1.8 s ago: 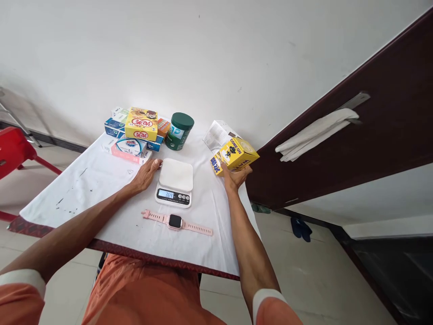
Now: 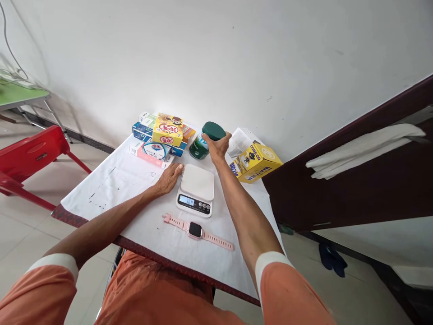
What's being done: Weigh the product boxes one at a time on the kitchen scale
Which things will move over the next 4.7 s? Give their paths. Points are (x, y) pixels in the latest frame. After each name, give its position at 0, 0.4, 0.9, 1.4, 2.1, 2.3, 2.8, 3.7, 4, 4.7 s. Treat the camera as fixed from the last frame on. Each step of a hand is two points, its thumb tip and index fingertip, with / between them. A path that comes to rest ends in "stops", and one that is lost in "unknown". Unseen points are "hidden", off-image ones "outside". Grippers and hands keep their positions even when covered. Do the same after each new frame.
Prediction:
green canister: (206, 141) (221, 155) (213, 167) (211, 166) (213, 167) (212, 165) (237, 141) (247, 147) stops
left hand: (183, 164)/(184, 174) (183, 163)/(185, 173) (183, 164)/(185, 173) (183, 165)/(185, 172) (218, 186)/(207, 146) (217, 179)/(210, 149) (241, 150)/(234, 130) (239, 155)/(233, 131) (177, 135)/(171, 119) (184, 135)/(166, 118)
right hand: (203, 135)/(222, 129) (222, 150)/(243, 138) (211, 169)/(231, 150) (242, 186)/(242, 186) (247, 190)/(238, 193) (246, 197)/(238, 201) (246, 201)/(239, 206) (245, 201)/(239, 207) (239, 198)/(235, 203) (238, 200)/(236, 203)

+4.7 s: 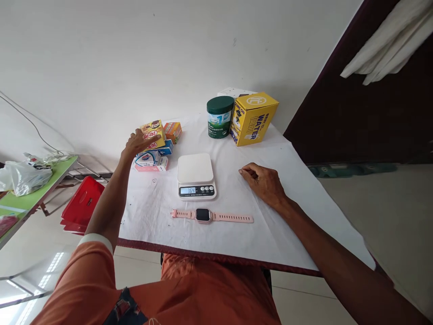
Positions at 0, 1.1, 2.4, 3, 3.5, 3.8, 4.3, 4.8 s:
yellow snack box with cartoon: (153, 135) (199, 143) (194, 157) (196, 154) (244, 121) (251, 120) (245, 129) (245, 134)
left hand: (161, 139)/(144, 133) (209, 163)/(192, 138) (175, 157)/(150, 134) (207, 159)/(184, 143) (252, 141)/(224, 96) (259, 138)/(231, 103) (256, 144)/(224, 113) (155, 147)/(153, 135)
right hand: (240, 171)/(241, 175) (240, 171)/(240, 175) (241, 172)/(240, 175) (241, 172)/(240, 175) (245, 166)/(244, 167) (254, 160)/(255, 155) (244, 167)/(244, 153) (245, 171)/(244, 159)

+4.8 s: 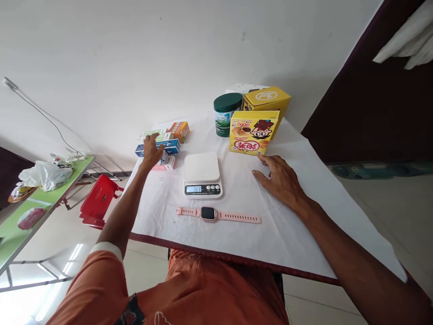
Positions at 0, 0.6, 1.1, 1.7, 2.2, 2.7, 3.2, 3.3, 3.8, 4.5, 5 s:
white and blue soap box: (162, 157) (158, 159) (183, 158) (201, 163) (199, 163) (199, 164) (201, 165) (201, 164) (251, 156) (268, 157) (268, 157)
left hand: (162, 146)/(160, 135) (167, 158)/(153, 151) (188, 163)/(175, 147) (206, 160)/(191, 147) (184, 155)/(177, 147) (202, 174)/(192, 153) (206, 176)/(202, 152) (205, 176)/(202, 153) (252, 173)/(248, 144) (254, 167)/(248, 150) (171, 172)/(166, 158)
right hand: (254, 170)/(253, 158) (255, 171)/(253, 164) (254, 171)/(252, 165) (254, 171)/(252, 166) (255, 171)/(252, 167) (254, 170)/(249, 169) (233, 179)/(233, 182) (235, 179)/(235, 182) (232, 184)/(235, 191) (231, 191)/(232, 197) (232, 188)/(237, 198)

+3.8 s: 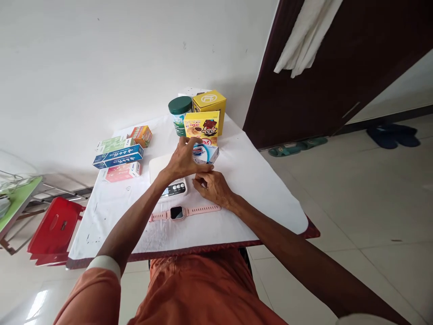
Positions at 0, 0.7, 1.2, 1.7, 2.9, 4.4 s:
white and blue soap box: (205, 153) (217, 153) stops
pink toothpaste box: (121, 172) (121, 172) (121, 172) (121, 183) (165, 167) (190, 146)
left hand: (208, 168)/(201, 143) (210, 162)/(203, 148) (138, 180)/(130, 167) (132, 189)/(130, 176) (173, 171)/(166, 154) (187, 157)/(180, 142)

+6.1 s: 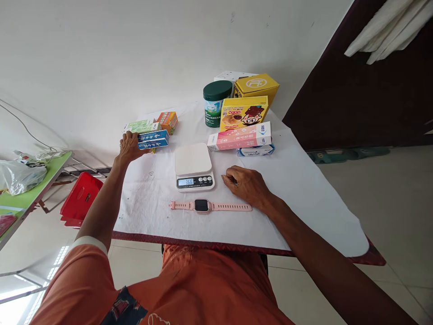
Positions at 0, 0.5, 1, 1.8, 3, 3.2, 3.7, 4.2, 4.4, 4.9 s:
long blue toothpaste box: (145, 140) (147, 143) (172, 140) (200, 153) (201, 151) (206, 139) (254, 121) (237, 126) (230, 127) (218, 129)
left hand: (153, 152)/(141, 138) (146, 153)/(141, 141) (166, 153)/(162, 137) (183, 147)/(177, 134) (190, 159)/(186, 146) (195, 152)/(188, 135) (237, 131)/(232, 115) (222, 134)/(230, 119) (211, 135)/(219, 123) (214, 135)/(210, 121)
right hand: (225, 175)/(231, 184) (226, 175)/(230, 183) (225, 175)/(230, 183) (226, 175)/(231, 184) (227, 174)/(229, 183) (226, 174)/(228, 182) (227, 173)/(229, 182) (228, 174)/(230, 182) (228, 174)/(230, 182) (247, 152)/(252, 142)

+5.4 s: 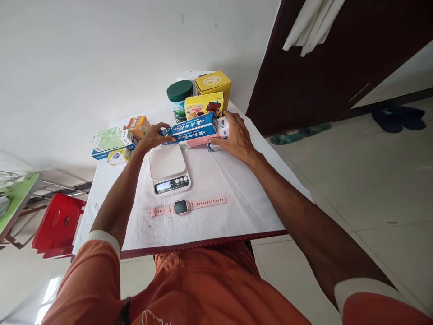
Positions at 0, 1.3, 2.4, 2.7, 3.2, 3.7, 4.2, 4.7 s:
pink toothpaste box: (203, 138) (220, 141) stops
long blue toothpaste box: (189, 130) (223, 127) stops
light green toothpaste box: (113, 141) (113, 141) (113, 136) (138, 140) (172, 155) (167, 160) (167, 160) (159, 149)
left hand: (176, 139)/(171, 129) (170, 138)/(158, 123) (120, 144)/(115, 132) (146, 151)/(144, 133) (179, 162)/(181, 146) (166, 161)/(152, 130) (161, 164)/(146, 136) (159, 160)/(155, 143)
right hand: (209, 139)/(219, 111) (231, 142)/(238, 154) (204, 165)/(214, 172) stops

